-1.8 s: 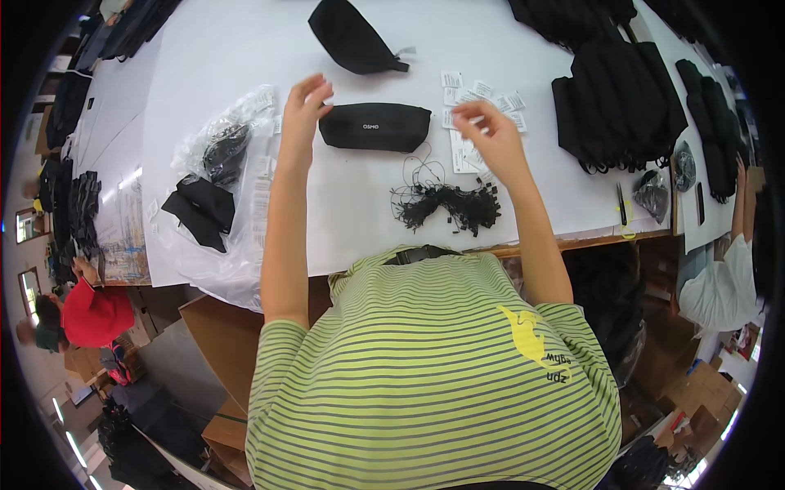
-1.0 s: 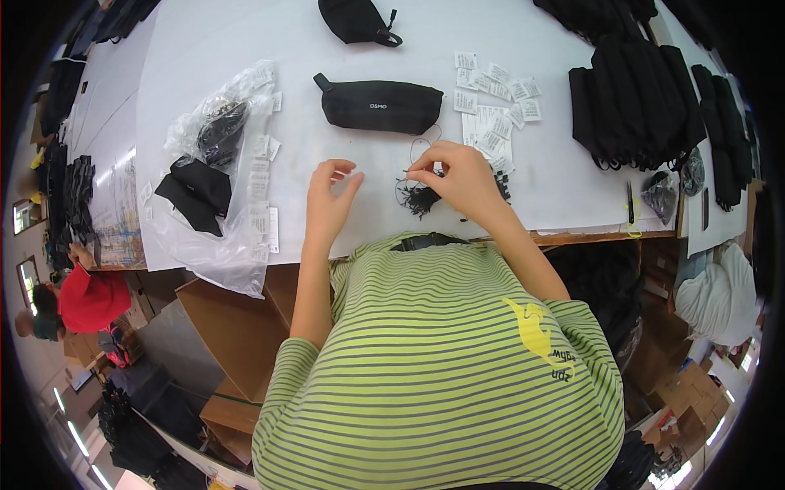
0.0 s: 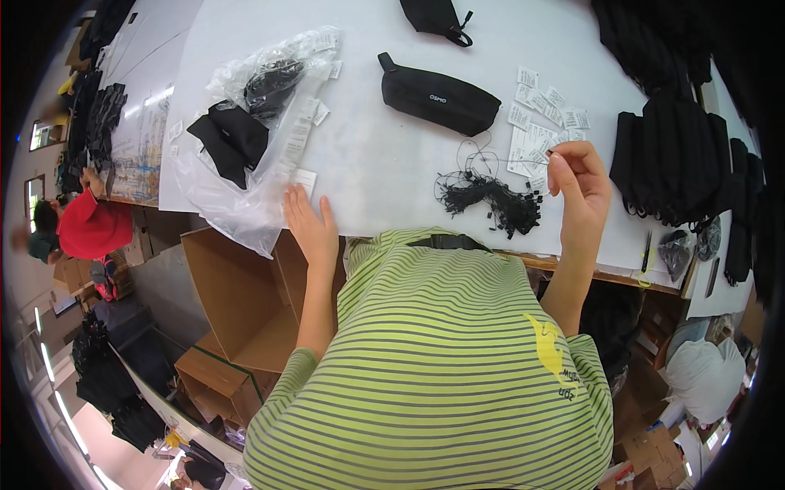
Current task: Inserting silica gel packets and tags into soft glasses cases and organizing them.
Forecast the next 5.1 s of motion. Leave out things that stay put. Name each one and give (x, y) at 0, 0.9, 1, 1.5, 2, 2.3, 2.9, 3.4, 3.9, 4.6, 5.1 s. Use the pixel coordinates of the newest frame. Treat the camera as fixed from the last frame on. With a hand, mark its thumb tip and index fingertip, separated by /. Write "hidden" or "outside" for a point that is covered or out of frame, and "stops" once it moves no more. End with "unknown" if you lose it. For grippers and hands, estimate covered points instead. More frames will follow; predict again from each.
black soft glasses case: (439, 100) (439, 100) (439, 100) (439, 100) (439, 100) (438, 100) (495, 148) (478, 131) (473, 140) (457, 147) (480, 194)
black and white hang tag: (303, 187) (356, 185) (391, 195) (442, 205) (458, 214) (469, 217) (492, 200) (489, 214) (507, 192) (482, 206) (533, 164)
black tag string: (547, 154) (462, 184) (436, 182) (445, 174) (453, 178) (474, 176) (510, 168) (495, 172) (498, 156) (461, 159) (509, 164)
left hand: (324, 200)/(301, 186) (346, 173)/(342, 159) (382, 180)/(379, 160) (429, 191)/(434, 167) (440, 174)/(442, 173) (396, 67)/(377, 67) (457, 148)/(462, 134) (479, 175)/(470, 160) (457, 161)/(469, 148) (431, 146)/(429, 141) (473, 165)/(472, 163)
right hand: (552, 158)/(552, 157) (468, 186)/(472, 185) (448, 189)/(454, 187) (449, 183)/(456, 180) (459, 178)/(457, 187) (478, 177)/(472, 182) (515, 170)/(508, 174) (506, 169)/(498, 174) (510, 165)/(509, 169) (482, 177)/(485, 171) (538, 164)/(537, 163)

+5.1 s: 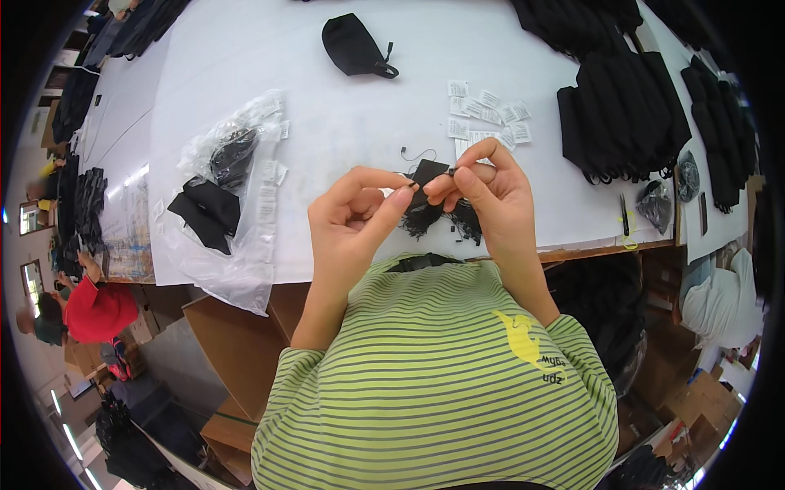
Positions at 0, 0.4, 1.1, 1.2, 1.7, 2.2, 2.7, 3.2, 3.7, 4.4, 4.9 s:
black soft glasses case: (420, 213) (419, 214) (422, 213) (423, 213) (413, 210) (446, 219) (448, 212) (442, 234) (443, 227) (438, 246) (408, 235)
black and white hang tag: (429, 175) (402, 165) (394, 168) (396, 167) (415, 158) (455, 180) (480, 170) (513, 205) (518, 193) (491, 232) (478, 249)
black tag string: (433, 179) (427, 189) (423, 188) (427, 189) (448, 173) (486, 171) (514, 196) (533, 222) (535, 212) (479, 245) (453, 259)
left hand: (401, 190)/(400, 188) (415, 202)/(412, 202) (416, 199)/(415, 198) (418, 198)/(418, 195) (391, 169)/(397, 161) (434, 211)/(447, 184) (422, 219)/(420, 204) (419, 240)/(418, 229) (419, 232)/(415, 223) (416, 257)/(414, 246) (384, 250)/(380, 246)
right hand: (459, 170)/(460, 169) (434, 180)/(435, 184) (425, 182)/(431, 184) (429, 179)/(433, 183) (457, 166)/(456, 176) (507, 145)/(489, 158) (552, 167)/(533, 181) (585, 209)/(565, 213) (588, 199)/(567, 206) (455, 201)/(430, 199) (464, 256)/(452, 230)

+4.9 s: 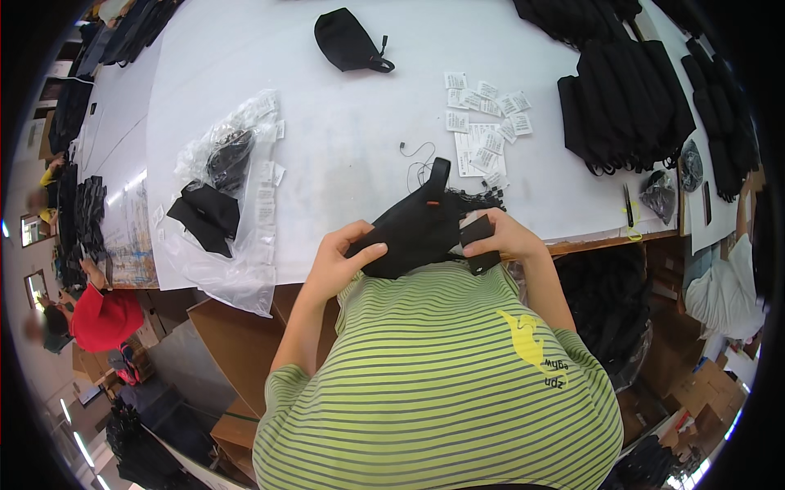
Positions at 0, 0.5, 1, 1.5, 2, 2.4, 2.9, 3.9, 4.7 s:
black soft glasses case: (407, 234) (393, 254) (442, 252) (436, 237) (436, 229) (441, 226) (451, 217) (393, 143) (431, 174)
black and white hang tag: (480, 244) (536, 162) (522, 122) (534, 123) hidden hidden hidden hidden hidden
black tag string: (455, 255) (490, 218) (528, 175) (512, 175) hidden hidden hidden hidden hidden
left hand: (384, 249)/(380, 245) (372, 260)/(366, 258) (420, 257)/(410, 250) (420, 249)/(410, 241) (435, 240)/(434, 228) (449, 128)/(449, 113) (458, 124)/(462, 113) (418, 168)/(410, 143) (438, 178)/(440, 161)
right hand: (466, 252)/(453, 225) (530, 175)/(524, 168) (535, 121)/(519, 134) (539, 122)/(529, 135) (452, 234)/(467, 230) (467, 255)/(468, 242) (486, 242)/(487, 230) (440, 194)/(454, 180) (480, 139)/(461, 126)

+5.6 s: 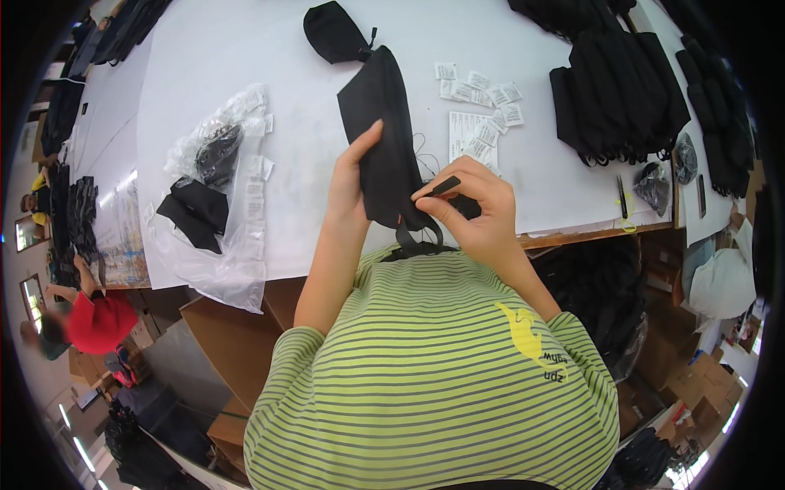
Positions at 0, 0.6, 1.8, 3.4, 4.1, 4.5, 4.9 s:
black soft glasses case: (384, 141) (352, 156) (324, 28) (340, 30) stops
black soft glasses case: hidden hidden (596, 279) (489, 112) stops
black and white hang tag: (473, 138) (473, 138) (473, 138) hidden hidden (445, 145) (448, 148)
black tag string: hidden hidden hidden (425, 169) (525, 170) (513, 173) (485, 177)
left hand: (372, 124)/(393, 129) (315, 139)/(340, 135) (308, 28)/(295, 34) (411, 195)/(407, 196) (459, 147)/(451, 115) (424, 150)/(420, 121) (441, 153)/(431, 121)
right hand: (422, 199)/(427, 193) (622, 222)/(622, 212) (618, 288)/(610, 285) (437, 167)/(427, 168) (533, 169)/(522, 176) (520, 171)/(511, 179) (493, 176)/(487, 182)

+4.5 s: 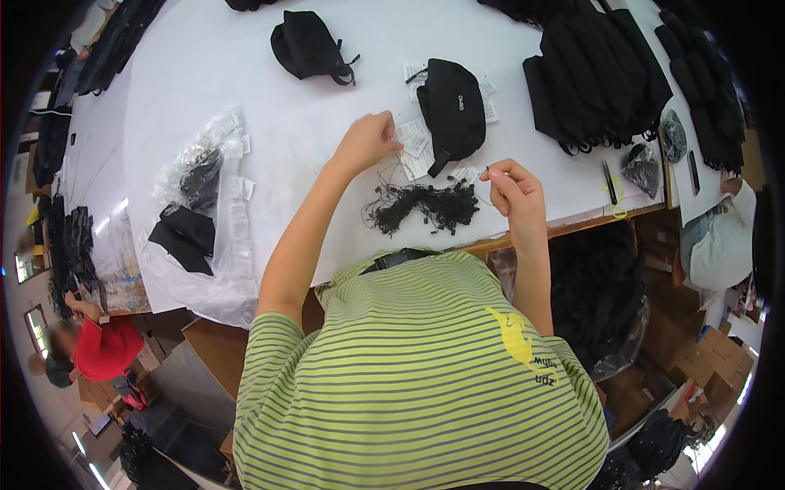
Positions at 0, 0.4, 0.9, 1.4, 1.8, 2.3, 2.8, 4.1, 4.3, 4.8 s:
black soft glasses case: (453, 109) (453, 109) (453, 109) (453, 109) (453, 109) (453, 109) (453, 109) (398, 150) (404, 155) (407, 158)
black and white hang tag: (417, 149) (420, 152) (403, 157) (399, 175) (401, 182) (420, 224) (450, 206) (429, 206) (424, 206) (447, 219)
black tag string: (486, 173) (457, 180) (454, 174) (429, 167) (435, 167) (439, 203) (462, 195) (433, 179) (434, 179) (427, 193)
left hand: (399, 156)/(392, 128) (416, 158)/(403, 126) (397, 164)/(388, 145) (408, 177)/(405, 169) (409, 187)/(414, 166) (428, 201)/(429, 200) (460, 185)/(454, 183) (354, 163)/(353, 157) (371, 177)/(372, 173) (421, 200)/(418, 201)
right hand: (493, 170)/(484, 179) (464, 177)/(459, 184) (460, 174)/(455, 178) (437, 174)/(442, 177) (438, 173)/(443, 177) (447, 206)/(450, 201) (468, 206)/(469, 210) (460, 189)/(467, 178) (465, 176)/(471, 173) (439, 186)/(436, 184)

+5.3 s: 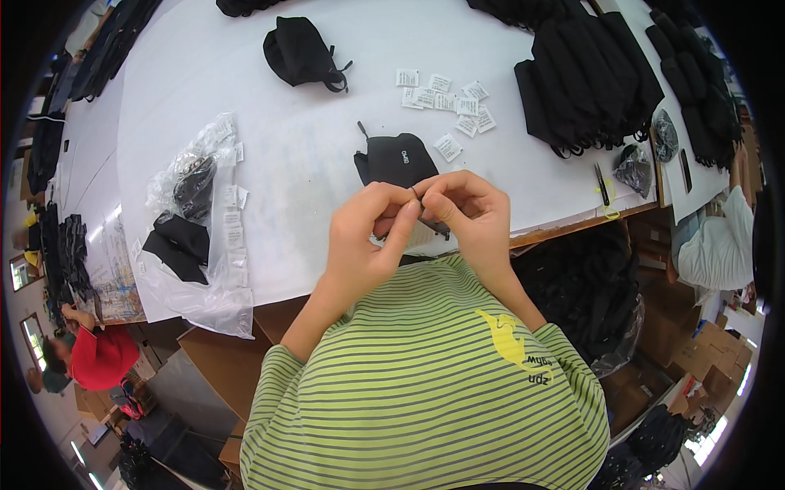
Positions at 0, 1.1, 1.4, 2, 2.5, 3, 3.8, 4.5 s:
black soft glasses case: (399, 164) (399, 181) (407, 183) (417, 207) (408, 214) (393, 255) (327, 236) (378, 236)
black and white hang tag: (433, 224) hidden hidden hidden hidden (459, 238) (410, 231) (460, 119)
black tag string: (417, 197) hidden hidden hidden hidden hidden hidden (452, 170)
left hand: (411, 206)/(410, 207) (469, 287)/(457, 275) (471, 294)/(458, 280) (405, 223)/(416, 201) (395, 230)/(406, 220) (380, 275)/(377, 262) (312, 253)/(307, 241) (362, 254)/(357, 240)
right hand: (427, 196)/(426, 193) (402, 212)/(410, 184) (420, 219)/(426, 186) (443, 196)/(444, 193) (431, 200)/(433, 193) (449, 245)/(432, 207) (407, 248)/(402, 228) (468, 111)/(458, 123)

